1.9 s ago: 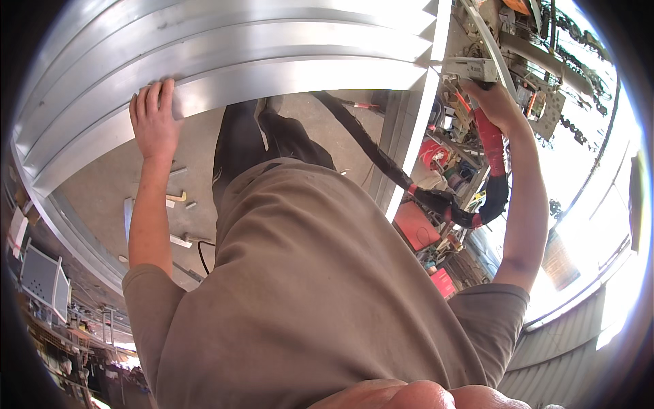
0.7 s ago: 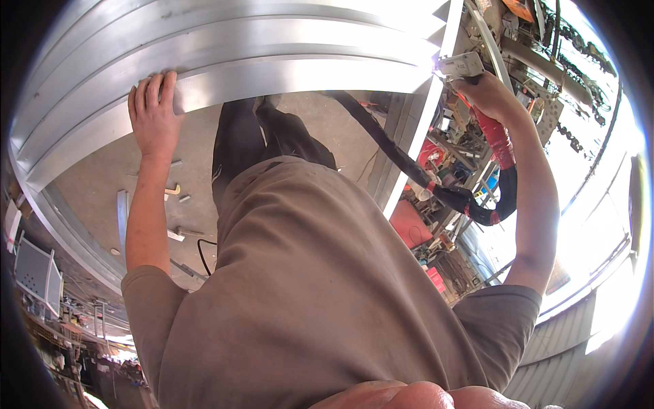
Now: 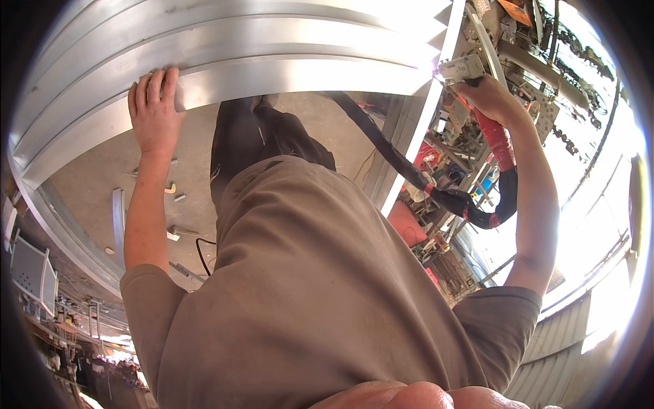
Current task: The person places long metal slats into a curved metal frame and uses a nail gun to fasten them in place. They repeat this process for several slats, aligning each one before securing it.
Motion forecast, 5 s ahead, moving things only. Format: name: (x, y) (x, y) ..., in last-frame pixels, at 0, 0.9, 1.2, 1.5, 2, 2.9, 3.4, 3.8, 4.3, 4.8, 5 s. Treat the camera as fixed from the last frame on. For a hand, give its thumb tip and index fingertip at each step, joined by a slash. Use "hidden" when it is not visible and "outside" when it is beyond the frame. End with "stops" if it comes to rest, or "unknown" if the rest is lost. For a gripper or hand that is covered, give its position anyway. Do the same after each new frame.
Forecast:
welding gun with red handle and black hose: (466, 72) (486, 84) (517, 138) (444, 162) (388, 180) (405, 192) hidden hidden hidden hidden hidden
long aluminum slat: (255, 78) (257, 78) (264, 73) (231, 70) stops
long aluminum slat: hidden hidden hidden hidden outside outside (210, 58) (230, 114) (213, 101) (191, 121) (207, 149)
left hand: (174, 104)/(175, 68) (174, 103)/(175, 68) (174, 104)/(171, 66) (190, 120)/(173, 94) (223, 171)/(203, 156) unknown
right hand: (458, 86)/(463, 93) (474, 97)/(478, 102) (505, 144)/(497, 142) (444, 161)/(436, 160) (389, 171)/(383, 173) (415, 187)/(420, 186) (384, 111)/(386, 95) (361, 108)/(351, 100) (358, 95)/(344, 89) (376, 104)/(358, 92) (404, 127)/(387, 108)

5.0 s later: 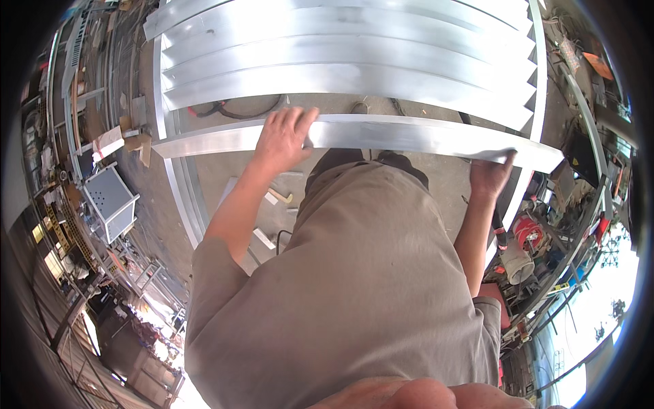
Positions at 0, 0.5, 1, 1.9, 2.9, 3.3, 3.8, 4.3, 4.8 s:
long aluminum slat: (337, 80) (337, 80) (337, 80) (337, 80) (326, 91) (328, 92) (346, 60) (363, 4) outside
long aluminum slat: (353, 132) (443, 164) (373, 120) (352, 19) (486, 25) outside stops
left hand: (304, 144)/(316, 112) (392, 207)/(417, 156) (335, 130)/(315, 112) outside (257, 85)/(265, 85) (257, 87)/(261, 89) (242, 50)/(250, 51) outside outside
right hand: (513, 152)/(500, 137) (569, 214)/(558, 156) (486, 141)/(467, 126) (491, 48)/(479, 40) outside (475, 35)/(472, 37) (509, 126)/(503, 126) (505, 115)/(499, 114) (507, 112)/(499, 114)

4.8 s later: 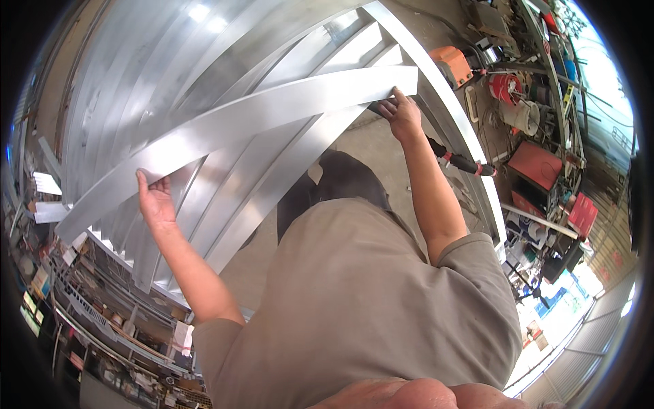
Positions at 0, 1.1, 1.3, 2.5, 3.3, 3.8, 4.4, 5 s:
long aluminum slat: (215, 130) (239, 11) outside (244, 22) (261, 97) outside (262, 1) (267, 112)
left hand: (137, 171)/(147, 165) (119, 6)/(127, 2) outside (108, 14)/(116, 12) (113, 143)/(124, 134) unknown
right hand: (396, 89)/(392, 93) (387, 77)/(379, 80) (386, 75)/(377, 79) (382, 78)/(372, 85) (386, 89)/(380, 96) (381, 73)/(366, 80) (382, 74)/(368, 81) (388, 93)/(383, 100)

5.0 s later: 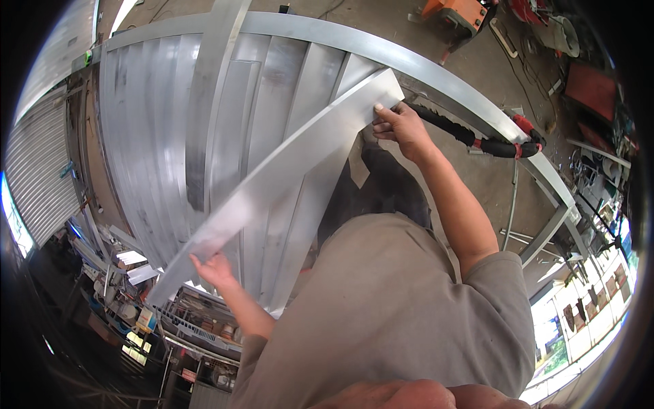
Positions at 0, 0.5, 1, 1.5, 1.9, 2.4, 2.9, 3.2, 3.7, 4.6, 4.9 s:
long aluminum slat: (268, 178) (197, 71) (245, 165) (215, 148) (200, 122) (206, 137) (275, 186) (248, 177) (193, 59) (281, 185) (294, 197)
left hand: (187, 253)/(192, 240) (80, 104)/(88, 99) (156, 236)/(162, 224) (128, 207)/(134, 194) (103, 172)/(110, 159) (112, 196)/(117, 183) (199, 260)/(204, 245) (168, 244)/(174, 231) (72, 97)/(79, 88) (211, 263)/(217, 247) (233, 272)/(239, 256)
right hand: (376, 105)/(376, 111) (353, 88)/(348, 97) (369, 104)/(370, 111) (363, 100)/(362, 108) (359, 98)/(354, 107) (361, 100)/(359, 107) (379, 103)/(378, 111) (374, 99)/(371, 109) (357, 89)/(347, 99) (381, 98)/(380, 103) (386, 99)/(385, 101)

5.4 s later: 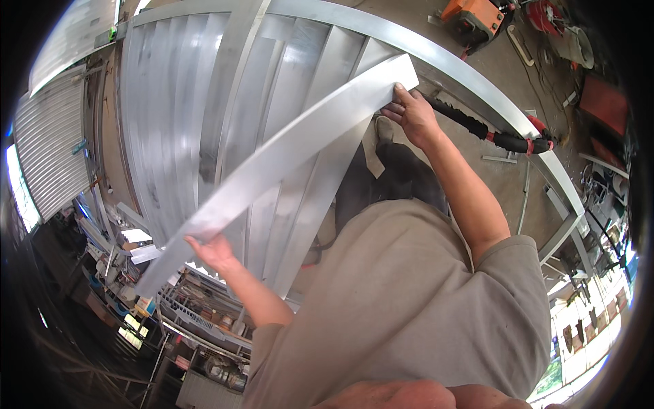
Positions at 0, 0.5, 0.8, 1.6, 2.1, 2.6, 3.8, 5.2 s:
long aluminum slat: (268, 164) (236, 138) (257, 154) (318, 188) (250, 155) (231, 12) (249, 269) (327, 351)
left hand: (184, 238)/(192, 223) (131, 213)/(137, 191) (166, 226)/(172, 208) (259, 261)/(266, 244) (171, 223)/(175, 207) (92, 28)/(98, 22) (120, 355)/(121, 354) (280, 393)/(264, 377)
right hand: (398, 84)/(393, 88) (392, 83)/(385, 86) (396, 85)/(391, 88) (409, 85)/(409, 87) (395, 82)/(392, 87) (379, 83)/(371, 89) (448, 202)/(423, 165) (453, 246)/(436, 220)

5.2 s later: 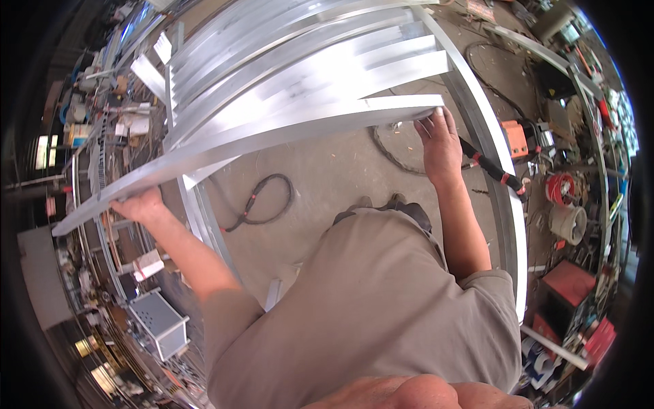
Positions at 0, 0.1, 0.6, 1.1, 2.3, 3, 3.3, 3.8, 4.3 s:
long aluminum slat: (240, 140) (241, 139) (243, 138) (239, 125) (299, 146) (311, 155) (333, 140) (346, 125) (346, 125)
left hand: (108, 199)/(117, 177) (111, 201)/(121, 176) (134, 180)/(141, 158) (167, 146)/(149, 143) (313, 148)/(303, 117) (315, 146)/(301, 128) (309, 147)/(299, 137) (307, 145)/(298, 132) (306, 144)/(298, 131)
right hand: (440, 112)/(432, 102) (446, 114)/(441, 105) (452, 122)/(445, 122) (433, 140)/(430, 139) (445, 91)/(437, 93) (436, 97)/(419, 102) (431, 114)/(421, 114) (423, 103)/(416, 103) (422, 103)/(417, 104)

